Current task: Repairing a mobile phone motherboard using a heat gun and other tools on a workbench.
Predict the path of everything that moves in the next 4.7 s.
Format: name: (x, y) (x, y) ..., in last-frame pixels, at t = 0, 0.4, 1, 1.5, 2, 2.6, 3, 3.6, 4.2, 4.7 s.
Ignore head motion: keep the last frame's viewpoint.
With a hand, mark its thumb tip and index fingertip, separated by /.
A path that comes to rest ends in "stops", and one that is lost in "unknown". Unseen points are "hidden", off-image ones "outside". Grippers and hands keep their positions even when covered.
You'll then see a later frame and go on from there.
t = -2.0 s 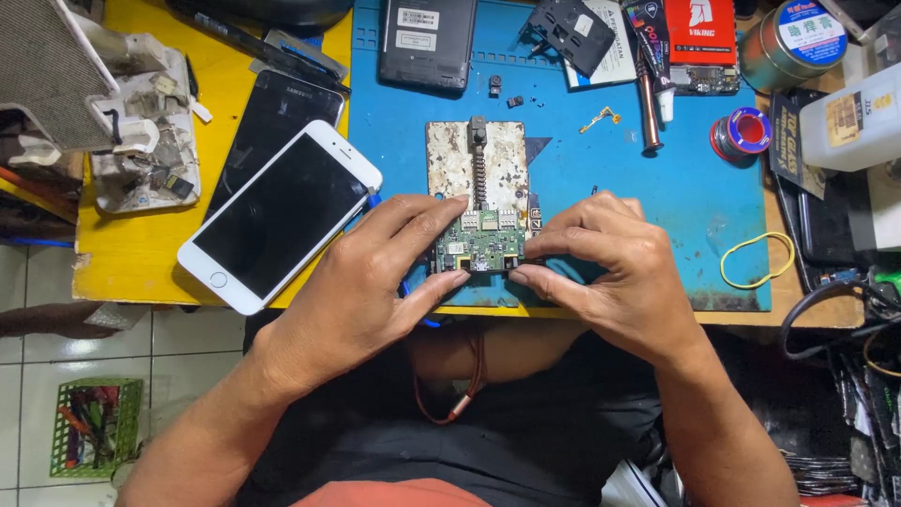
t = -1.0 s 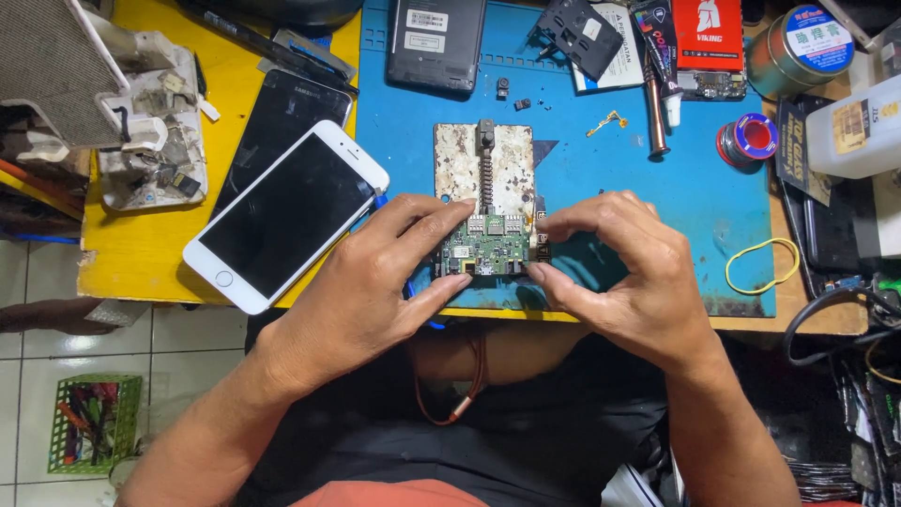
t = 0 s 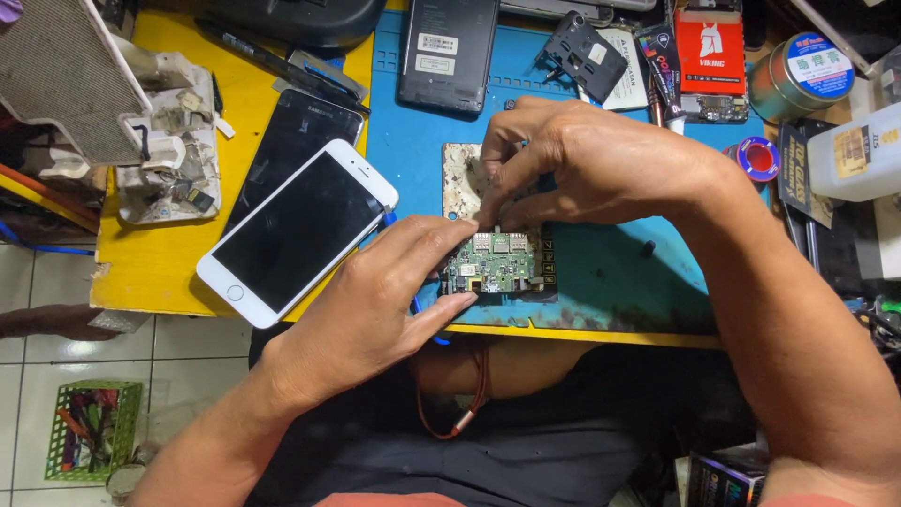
left hand: (472, 297)/(476, 226) (472, 293)/(477, 219) (472, 298)/(474, 220) (472, 293)/(474, 221) (471, 293)/(474, 215) (469, 291)/(475, 224) (472, 293)/(475, 227) (474, 297)/(475, 223) (479, 299)/(482, 244) (480, 294)/(488, 225)
right hand: (500, 234)/(481, 228) (499, 227)/(482, 226) (513, 146)/(496, 129) (508, 155)/(491, 155) (517, 170)/(488, 169) (502, 178)/(504, 170) (502, 165)/(517, 176) (591, 267)/(593, 254) (523, 302)/(505, 297) (653, 283)/(661, 272)

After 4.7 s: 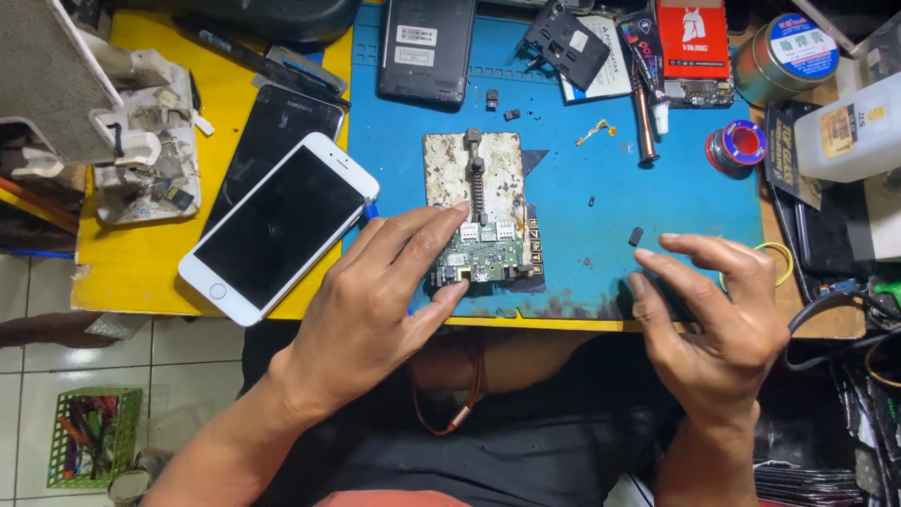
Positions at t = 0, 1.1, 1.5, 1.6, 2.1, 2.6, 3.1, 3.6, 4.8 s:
stained metal PCB holder with spring clamp: (476, 201) (480, 186) (482, 182) (480, 178) (480, 184) (478, 182) (478, 183) (478, 184) (485, 184)
green phone motherboard: (481, 253) (505, 233) (505, 231) (497, 227) (505, 232) (503, 231) (499, 230) (508, 231) (522, 232)
small cut black card with gold lettering: (534, 251) (525, 262) (523, 267) (528, 263) (562, 257) (644, 229) (658, 233) stops
left hand: (460, 283)/(464, 211) (485, 282)/(489, 189) (484, 276)/(488, 189) (473, 268)/(475, 185) (487, 277)/(483, 192) (487, 274)/(481, 196) (484, 278)/(475, 202) (488, 287)/(493, 219) (506, 284)/(506, 244)
right hand: (636, 267)/(643, 255) (515, 325)/(532, 285) (509, 328)/(518, 276) (512, 326)/(525, 282) (585, 283)/(606, 254) (657, 240)/(669, 225) (517, 254)/(508, 241) (557, 254)/(559, 231) (639, 235)/(641, 231)

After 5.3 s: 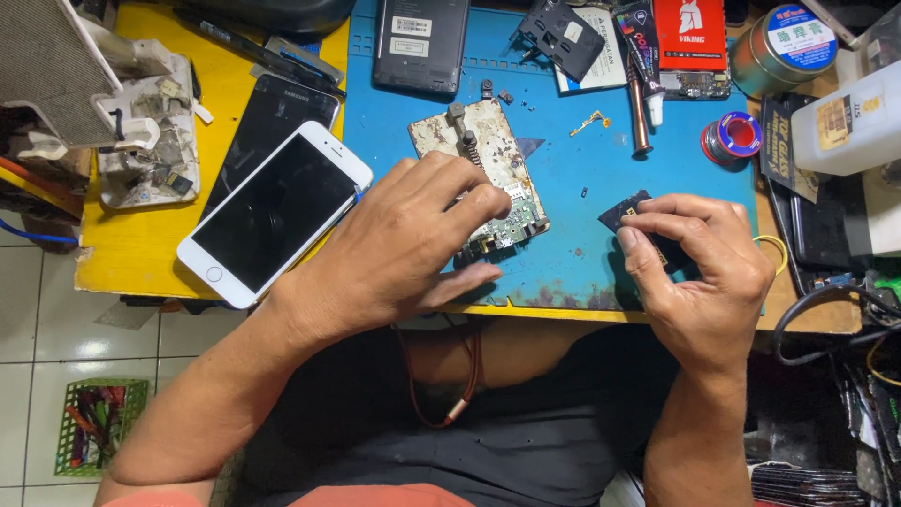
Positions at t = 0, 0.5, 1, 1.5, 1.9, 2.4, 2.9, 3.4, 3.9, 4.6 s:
stained metal PCB holder with spring clamp: (476, 172) (478, 174) (473, 172) (467, 175) (462, 170) (462, 170) (463, 176) (470, 188) (471, 197) (471, 220)
green phone motherboard: (507, 221) (501, 222) (494, 222) (482, 225) (474, 221) (474, 221) (474, 228) (478, 232) (499, 234) (528, 209)
left hand: (494, 271)/(493, 215) (487, 271)/(469, 174) (469, 265)/(465, 174) (462, 267)/(454, 189) (519, 432)/(522, 419) (504, 416)/(487, 413) (500, 430)/(499, 415) (419, 199)/(464, 155) (454, 174)/(449, 153) (440, 225)/(445, 221)
right hand: (630, 225)/(630, 221) (604, 235)/(608, 226) (559, 242)/(565, 226) (516, 257)/(502, 238) (523, 250)/(513, 229) (511, 241)/(513, 195) (511, 251)/(508, 205) (429, 281)/(539, 162) (494, 301)/(557, 170) (556, 261)/(566, 217)

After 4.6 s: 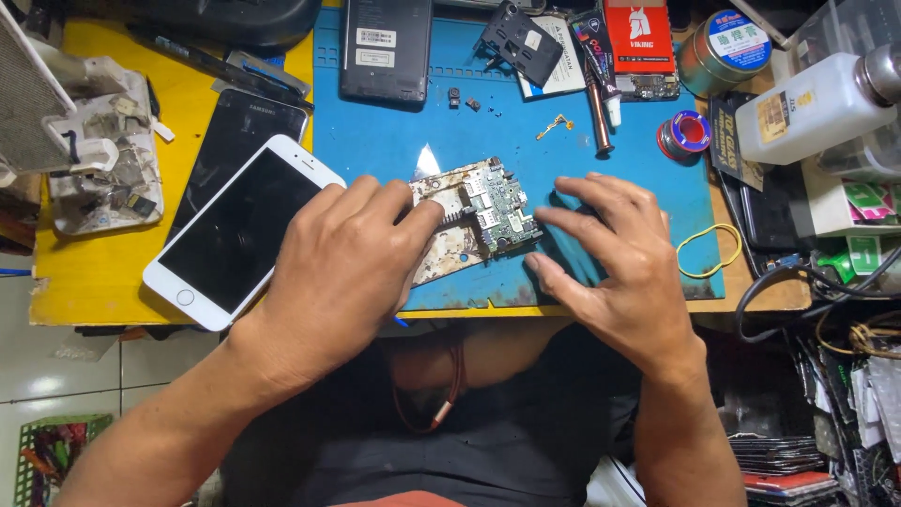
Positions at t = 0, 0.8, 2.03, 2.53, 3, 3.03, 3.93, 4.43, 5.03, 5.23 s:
round tin with blue and white label: (736, 42) hidden (715, 55) (761, 53) (704, 247) (695, 256) stops
white plastic bottle with metal cap: (805, 110) (805, 110) (805, 110) (805, 110) (805, 110) (805, 110) (805, 110) (779, 73) (883, 167) (893, 192)
left hand: (417, 228)/(422, 224) (509, 292)/(511, 260) (698, 107)/(695, 24) (680, 109)/(668, 41) unknown
right hand: (532, 257)/(539, 214) (729, 84)/(699, 43) (685, 77)/(687, 49) (719, 126)/(792, 62) (709, 242)/(735, 183) (728, 226)/(748, 173) (739, 199)/(763, 170) (728, 95)/(805, 6) (806, 204)/outside (821, 223)/outside

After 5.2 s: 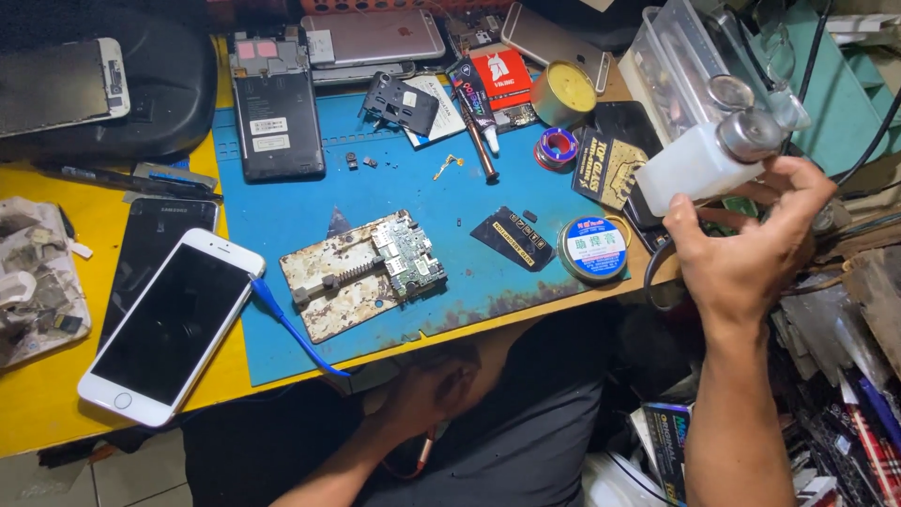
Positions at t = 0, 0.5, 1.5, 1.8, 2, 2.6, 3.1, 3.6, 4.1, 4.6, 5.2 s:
white plastic bottle with metal cap: (703, 163) (659, 170) stops
black and gold Top Glass card: (610, 169) (610, 169) (611, 157) (616, 46) (597, 53) (593, 64) (616, 79) (492, 276) (456, 266) (441, 267) (438, 261)
left hand: (464, 379)/(476, 370) (465, 378)/(475, 368) (465, 379)/(470, 377) (463, 379)/(470, 374) (463, 378)/(471, 374) (463, 376)/(469, 374) (459, 374)/(464, 376) (453, 371)/(461, 363) (451, 371)/(454, 373) (453, 371)/(461, 362) (452, 371)/(454, 374)
right hand: (679, 196)/(770, 166) (693, 201)/(765, 169) (624, 153)/(623, 142) (635, 54)/(651, 25) (607, 70)/(625, 34) (608, 73)/(603, 66) (613, 93)/(626, 87) (496, 268)/(491, 263) (473, 262)/(462, 251) (453, 274)/(447, 253) (455, 270)/(448, 245)

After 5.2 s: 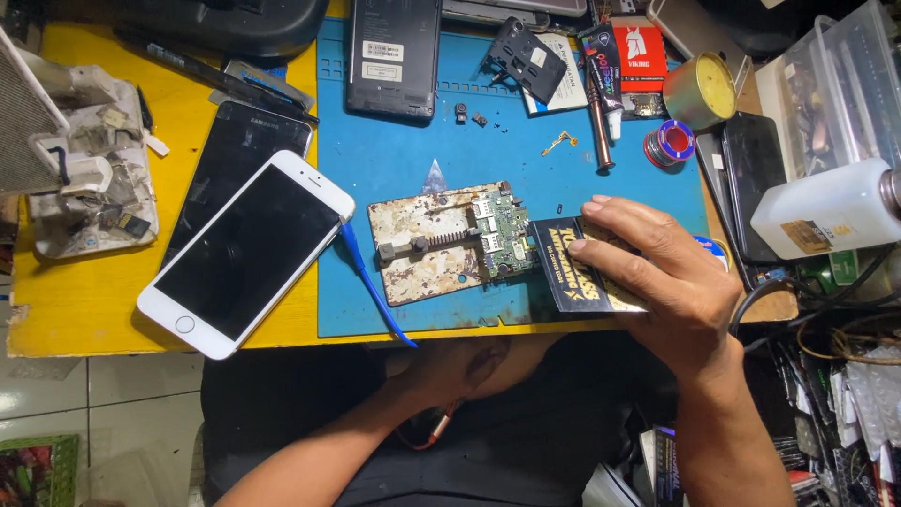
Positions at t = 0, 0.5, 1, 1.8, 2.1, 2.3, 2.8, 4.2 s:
black and gold Top Glass card: (586, 265) (616, 258) (744, 133) (740, 116) (608, 226) (600, 230) (663, 238) (606, 232)
left hand: (494, 361)/(494, 364) (493, 365)/(496, 365) (547, 313)/(556, 253) (518, 275)/(517, 237) stops
right hand: (579, 274)/(576, 243) (616, 242)/(607, 233) (747, 136)/(749, 122) (721, 131)/(735, 110) (590, 227)/(588, 216) (599, 230)/(586, 221) (653, 227)/(646, 220) (593, 240)/(604, 221)

